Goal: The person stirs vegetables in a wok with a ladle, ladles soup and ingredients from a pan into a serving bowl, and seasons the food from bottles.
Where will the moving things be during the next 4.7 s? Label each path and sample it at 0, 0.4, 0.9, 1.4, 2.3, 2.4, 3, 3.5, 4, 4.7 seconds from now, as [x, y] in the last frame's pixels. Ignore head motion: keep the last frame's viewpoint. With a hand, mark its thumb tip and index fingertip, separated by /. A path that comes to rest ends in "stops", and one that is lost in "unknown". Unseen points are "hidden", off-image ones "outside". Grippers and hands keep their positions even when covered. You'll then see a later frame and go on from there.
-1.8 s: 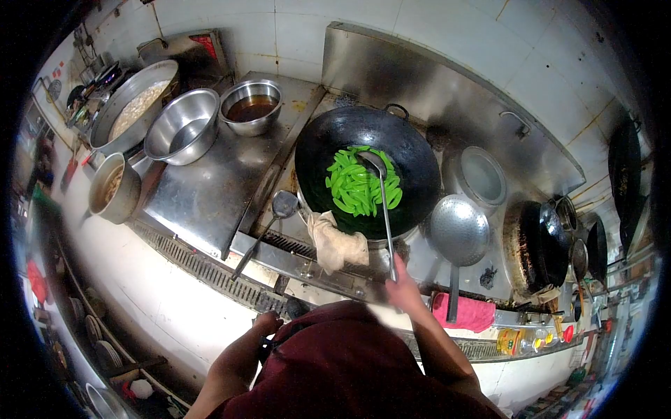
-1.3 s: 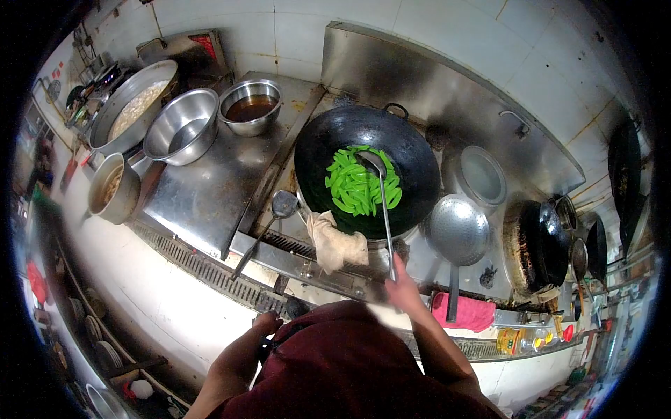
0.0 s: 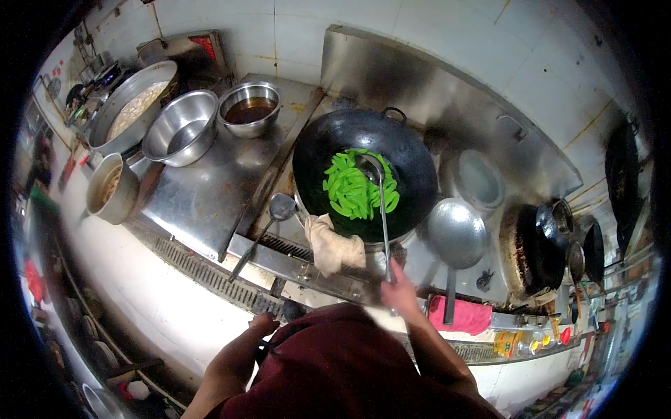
long-handled steel ladle: [383, 208] [407, 188] [384, 218] [409, 201] [374, 205] [373, 218] [409, 201] [395, 215] [382, 213] [380, 219]
right hand: [385, 285]/[394, 261] [406, 262]/[416, 238] [413, 246]/[397, 236] [434, 270]/[427, 247] [406, 287]/[410, 255] [405, 293]/[407, 263] [411, 267]/[420, 244] [428, 269]/[414, 252] [409, 297]/[410, 265] [406, 290]/[407, 266]

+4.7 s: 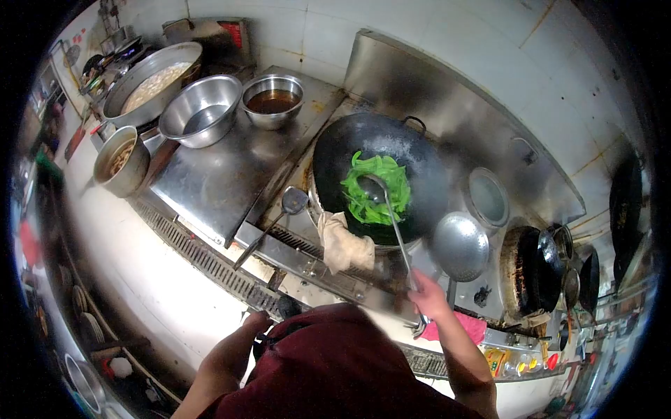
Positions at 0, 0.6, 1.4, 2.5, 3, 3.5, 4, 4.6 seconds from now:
long-handled steel ladle: [394, 223] [408, 221] [412, 211] [419, 191] [396, 227] [424, 208] [400, 225] [473, 240]
right hand: [412, 295]/[414, 271] [419, 271]/[417, 254] [422, 293]/[428, 258] [419, 261]/[427, 236] [425, 258]/[410, 246] [437, 284]/[435, 257] [416, 291]/[418, 264] [542, 367]/[527, 366]

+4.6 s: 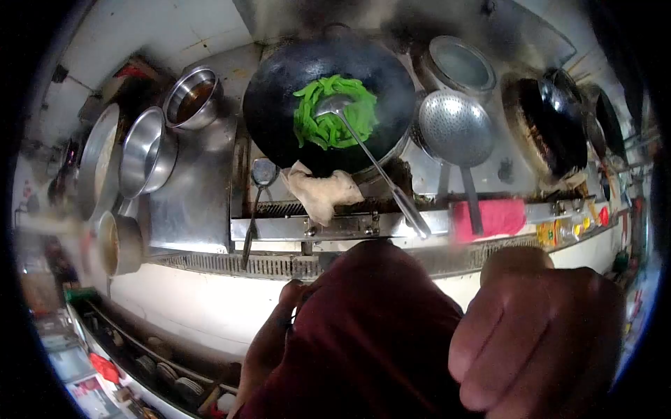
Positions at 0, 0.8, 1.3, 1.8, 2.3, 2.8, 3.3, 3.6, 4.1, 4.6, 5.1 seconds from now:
long-handled steel ladle: [369, 155] [369, 155] [369, 155] [369, 155] [362, 149] [360, 140] stops
right hand: outside/[526, 411] outside/[521, 409] outside/[522, 416] outside/[503, 418] [393, 199]/[397, 169] [398, 213]/[405, 184] [400, 215]/[406, 196] stops

